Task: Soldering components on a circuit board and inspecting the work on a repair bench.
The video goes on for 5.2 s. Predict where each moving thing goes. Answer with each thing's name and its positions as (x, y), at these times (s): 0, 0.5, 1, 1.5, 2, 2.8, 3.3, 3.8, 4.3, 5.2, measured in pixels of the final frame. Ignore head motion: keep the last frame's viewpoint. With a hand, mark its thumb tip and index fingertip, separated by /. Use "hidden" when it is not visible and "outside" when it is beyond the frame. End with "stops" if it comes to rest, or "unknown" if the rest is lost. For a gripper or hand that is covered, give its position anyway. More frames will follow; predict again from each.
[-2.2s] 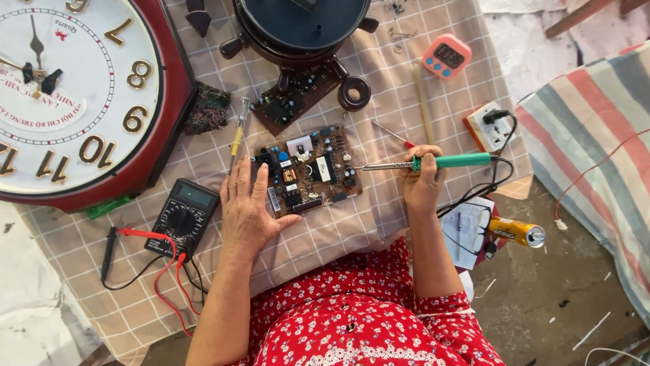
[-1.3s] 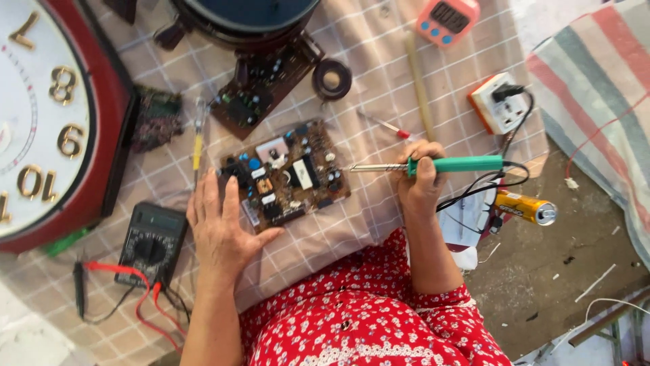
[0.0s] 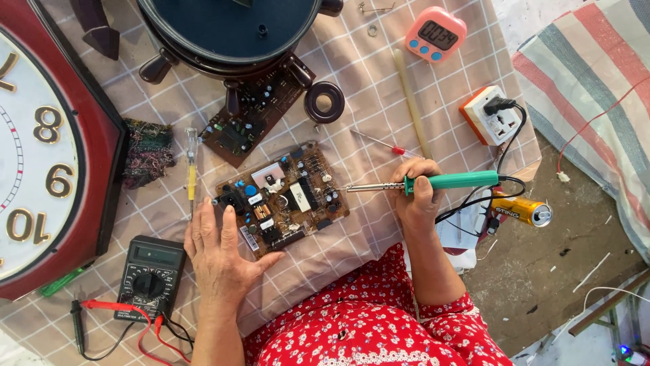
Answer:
green-handled soldering iron: (426, 183) (425, 184) (432, 184) (432, 183) (430, 185) (425, 209) (433, 197) (425, 197) stops
right hand: (420, 177)/(411, 178) (420, 176)/(411, 178) (430, 175)/(420, 178) (430, 176)/(420, 178) (427, 178)/(418, 181) (418, 208)/(410, 205) (440, 192)/(429, 191) (425, 192)/(416, 192) (418, 207)/(407, 198) (417, 201)/(405, 196)

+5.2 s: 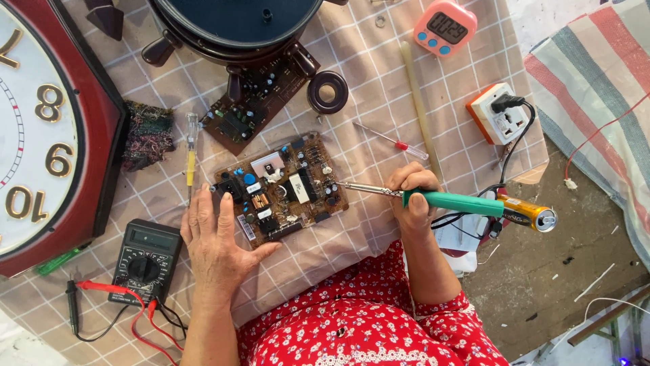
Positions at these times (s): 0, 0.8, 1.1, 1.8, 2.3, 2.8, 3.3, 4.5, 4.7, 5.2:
left hand: (281, 244)/(228, 194) (280, 244)/(228, 196) (279, 243)/(227, 196) (279, 242)/(228, 194) (279, 241)/(229, 194) (280, 243)/(227, 195) (279, 242)/(227, 195) (337, 215)/(336, 206) stops
right hand: (417, 196)/(405, 191) (418, 194)/(407, 190) (432, 187)/(418, 185) (418, 195)/(409, 191) (415, 200)/(406, 198) (426, 197)/(416, 197) (417, 197)/(408, 197) (417, 204)/(405, 203) stops

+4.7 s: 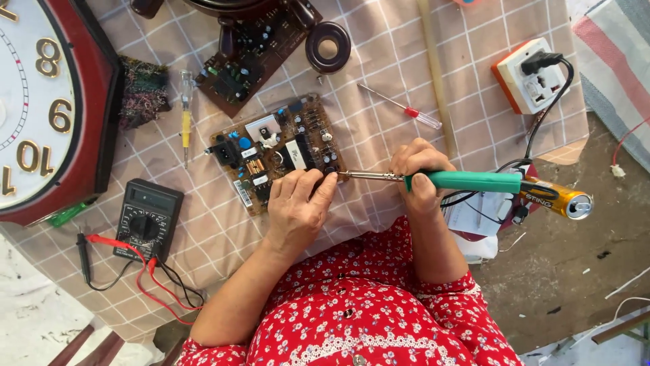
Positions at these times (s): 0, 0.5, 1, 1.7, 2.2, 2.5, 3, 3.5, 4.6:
green-handled soldering iron: (435, 179) (436, 180) (433, 178) (431, 176) (431, 173) stops
left hand: (333, 185)/(335, 177) (332, 181)/(333, 179) (323, 187)/(320, 182) (328, 177)/(323, 182) (287, 198)/(270, 176) (277, 209)/(232, 168) (278, 209)/(237, 169) (279, 206)/(241, 169) (271, 204)/(235, 167)
right hand: (418, 178)/(406, 177) (419, 179)/(409, 177) (419, 178)/(408, 177) (419, 174)/(408, 174) (419, 171)/(409, 172) (415, 168)/(406, 169) (419, 165)/(410, 164) (424, 161)/(416, 161) (430, 167)/(421, 163)

